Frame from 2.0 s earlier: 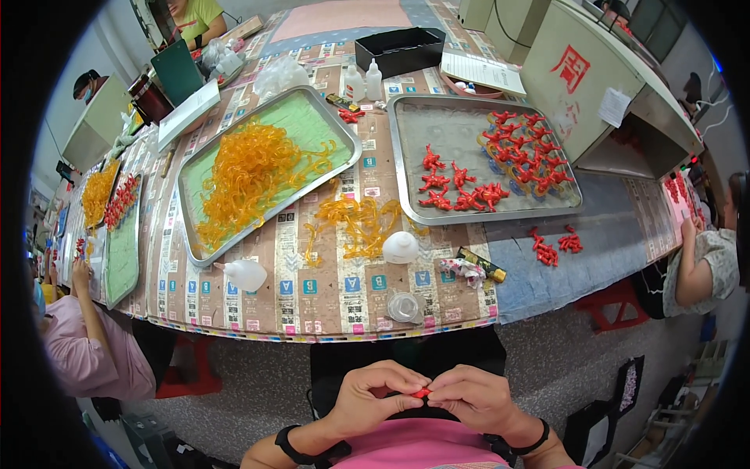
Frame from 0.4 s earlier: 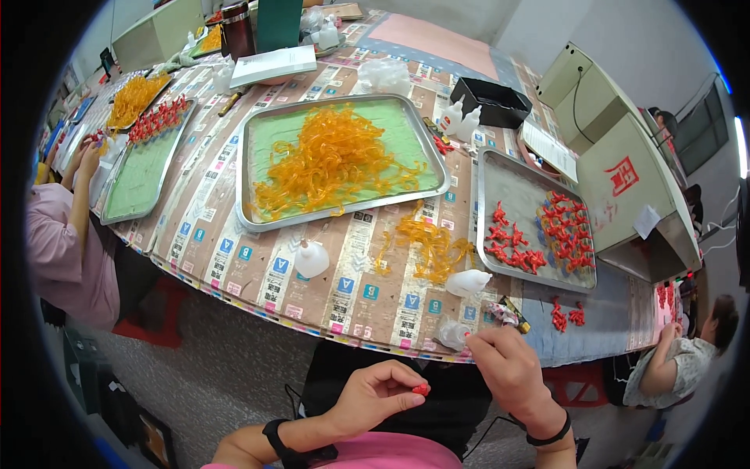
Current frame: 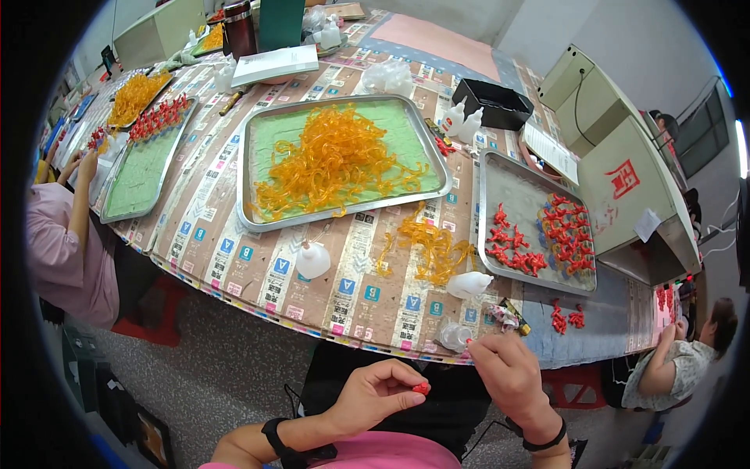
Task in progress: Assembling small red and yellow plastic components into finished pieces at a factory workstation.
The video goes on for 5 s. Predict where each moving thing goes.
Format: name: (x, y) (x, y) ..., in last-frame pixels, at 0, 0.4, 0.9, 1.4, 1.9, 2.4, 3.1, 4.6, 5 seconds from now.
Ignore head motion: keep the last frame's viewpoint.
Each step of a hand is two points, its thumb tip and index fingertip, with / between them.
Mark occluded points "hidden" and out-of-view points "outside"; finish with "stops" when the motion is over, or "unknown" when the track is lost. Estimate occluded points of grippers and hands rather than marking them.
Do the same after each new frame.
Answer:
red plastic figure body: (421, 389) (421, 387) (423, 389) (429, 394) (430, 398) (428, 404) hidden (438, 419) (438, 419)
small red plastic limb: (469, 341) (467, 344) (442, 393) (439, 396) (438, 399) (436, 404) (436, 404) (444, 419) (443, 419)
right hand: (482, 361)/(477, 347) (481, 362)/(479, 350) (444, 404)/(453, 395) (440, 406)/(449, 396) (441, 408)/(444, 397) (438, 414)/(444, 406) (439, 415)/(444, 408) (443, 428)/(454, 418) (444, 428)/(453, 418)

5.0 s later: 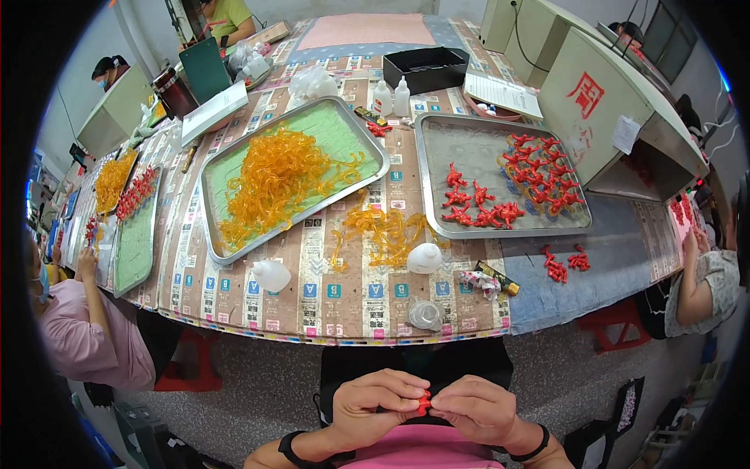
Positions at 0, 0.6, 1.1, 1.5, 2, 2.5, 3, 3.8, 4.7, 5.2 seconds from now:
red plastic figure body: (423, 405) (427, 396) (427, 390) (425, 391) (431, 392) (429, 388) (435, 389) (434, 389) (433, 382) (423, 376)
small red plastic limb: (429, 403) (438, 396) (441, 391) hidden hidden hidden hidden hidden hidden hidden
small red plastic limb: hidden hidden hidden hidden hidden hidden hidden (550, 275) (487, 354) (459, 372)
right hand: (434, 412)/(437, 402) (438, 406)/(444, 394) (442, 402)/(441, 384) (449, 389)/(446, 376) (447, 394)/(444, 382) (454, 393)/(453, 379) (566, 276)/(569, 268) (558, 277)/(557, 272) (495, 351)/(488, 341) (465, 374)/(457, 366)

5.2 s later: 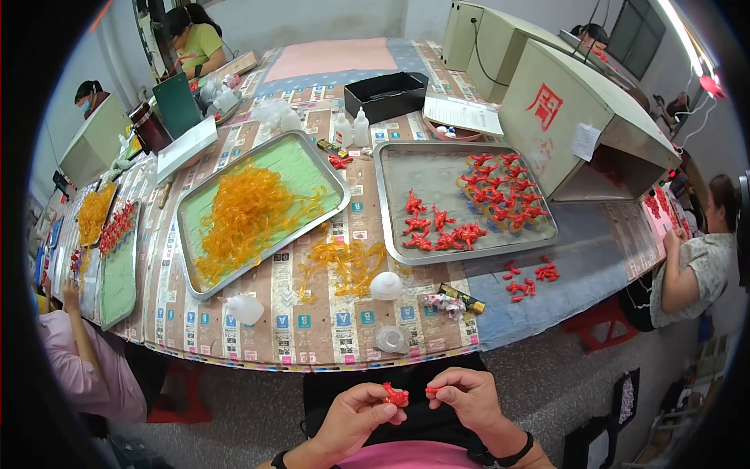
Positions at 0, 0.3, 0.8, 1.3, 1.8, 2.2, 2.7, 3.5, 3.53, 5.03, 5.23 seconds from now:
small red plastic limb: (431, 390) (429, 393) (421, 396) (410, 396) (409, 395) (410, 395) (408, 393) (412, 392) (412, 392) (410, 396) (408, 398)
right hand: (437, 392)/(429, 385) (436, 390)/(427, 389) (434, 388)/(425, 387) (416, 403)/(410, 391) (415, 400)/(410, 390) (416, 402)/(411, 389) (413, 401)/(409, 389) (421, 394)/(415, 383) (421, 395)/(415, 383) (416, 404)/(417, 395) (415, 408)/(413, 396)

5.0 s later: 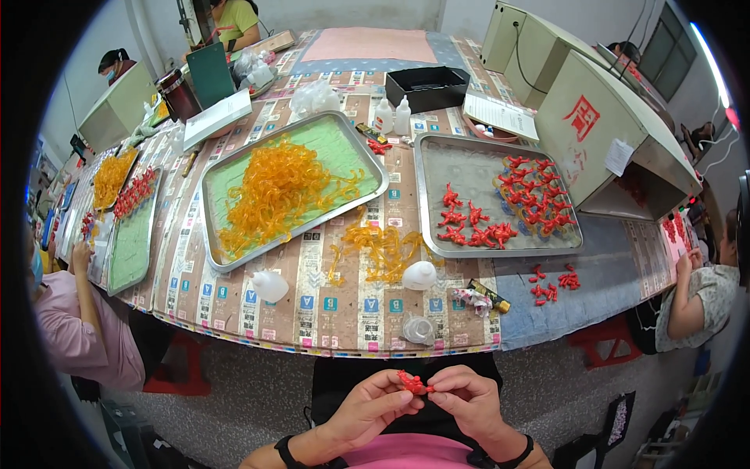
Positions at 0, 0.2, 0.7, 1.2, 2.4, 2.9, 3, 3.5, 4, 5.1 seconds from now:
red plastic figure body: (411, 382) (412, 383) (412, 386) (412, 391) (408, 390) (407, 390) (408, 390) (407, 389) (410, 396) (409, 401)
left hand: (404, 394)/(412, 382) (405, 395)/(412, 383) (404, 397)/(414, 385) (403, 402)/(411, 389) (401, 402)/(409, 389) (401, 402)/(408, 389) (401, 402)/(408, 389) (403, 402)/(408, 390) (407, 407)/(410, 395) (410, 414)/(415, 394)
right hand: (434, 398)/(436, 388) (432, 401)/(433, 389) (430, 402)/(431, 388) (432, 409)/(430, 399) (430, 411)/(425, 402) (425, 412)/(423, 405) (427, 411)/(423, 402) (431, 410)/(426, 400) (433, 409)/(435, 402) (431, 413)/(431, 405)

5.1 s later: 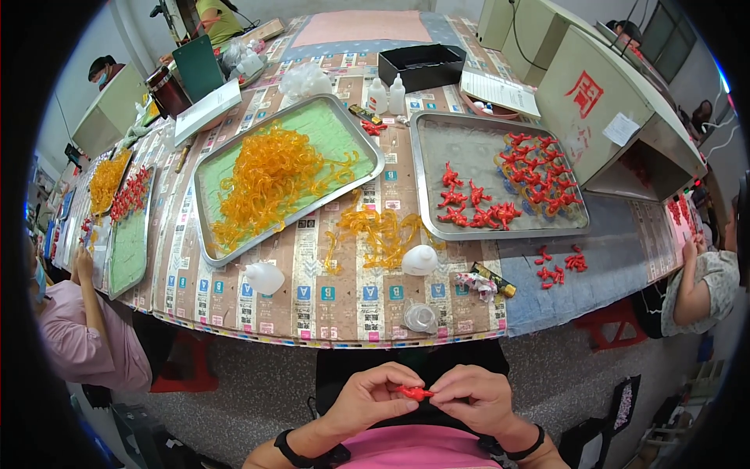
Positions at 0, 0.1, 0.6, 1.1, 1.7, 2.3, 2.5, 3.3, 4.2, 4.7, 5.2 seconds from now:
red plastic figure body: (412, 393) (410, 394) (409, 394) (412, 398) (409, 395) (405, 392) (405, 390) (397, 390) (389, 386) (392, 386) (386, 379)
small red plastic limb: (429, 394) (427, 397) (426, 397) (427, 400) (427, 399) (434, 391) (439, 383) (440, 318) (442, 316) (440, 322) (433, 342)
left hand: (414, 406)/(418, 385) (414, 407)/(418, 386) (414, 408)/(418, 387) (417, 408)/(422, 392) (412, 408)/(415, 390) (410, 406)/(412, 386) (410, 404)/(412, 386) (400, 402)/(402, 384) (394, 399)/(395, 382) (396, 399)/(398, 381) (391, 392)/(393, 374)
right hand: (436, 404)/(435, 396) (433, 408)/(432, 398) (432, 403)/(433, 389) (438, 403)/(434, 397) (437, 403)/(434, 397) (439, 398)/(441, 393) (443, 390)/(446, 382) (446, 322)/(446, 313) (448, 315)/(450, 312) (451, 328)/(449, 319) (441, 353)/(440, 342)

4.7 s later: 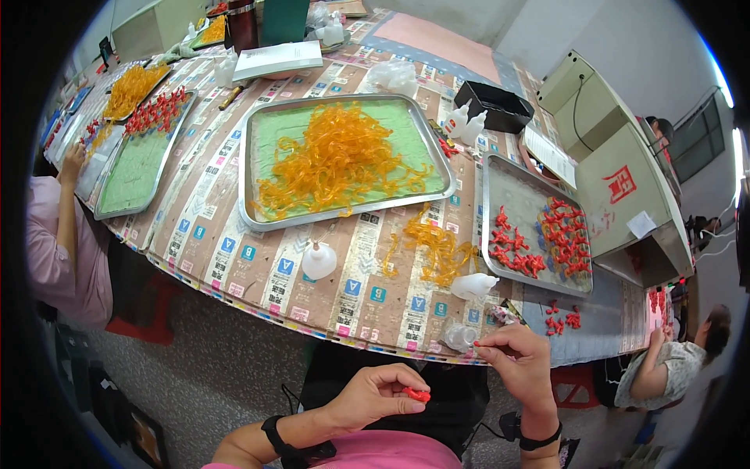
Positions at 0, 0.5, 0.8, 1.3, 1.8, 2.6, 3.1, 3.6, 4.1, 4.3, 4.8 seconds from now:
red plastic figure body: (417, 395) (414, 387) (415, 386) (424, 394) (426, 405) (430, 406) stops
small red plastic limb: (476, 344) (471, 360) (440, 394) (440, 398) (443, 409) stops
left hand: (419, 408)/(425, 391) (417, 401)/(423, 384) (417, 399)/(421, 384) (425, 405)/(430, 390) (426, 418)/(435, 399) (430, 418)/(438, 402) (432, 422)/(443, 406) stops
right hand: (484, 350)/(485, 342) (475, 370)/(478, 360) (450, 402)/(450, 391) (448, 407)/(446, 397) (452, 417)/(451, 407) (450, 415)/(451, 405) (454, 418)/(455, 413) stops

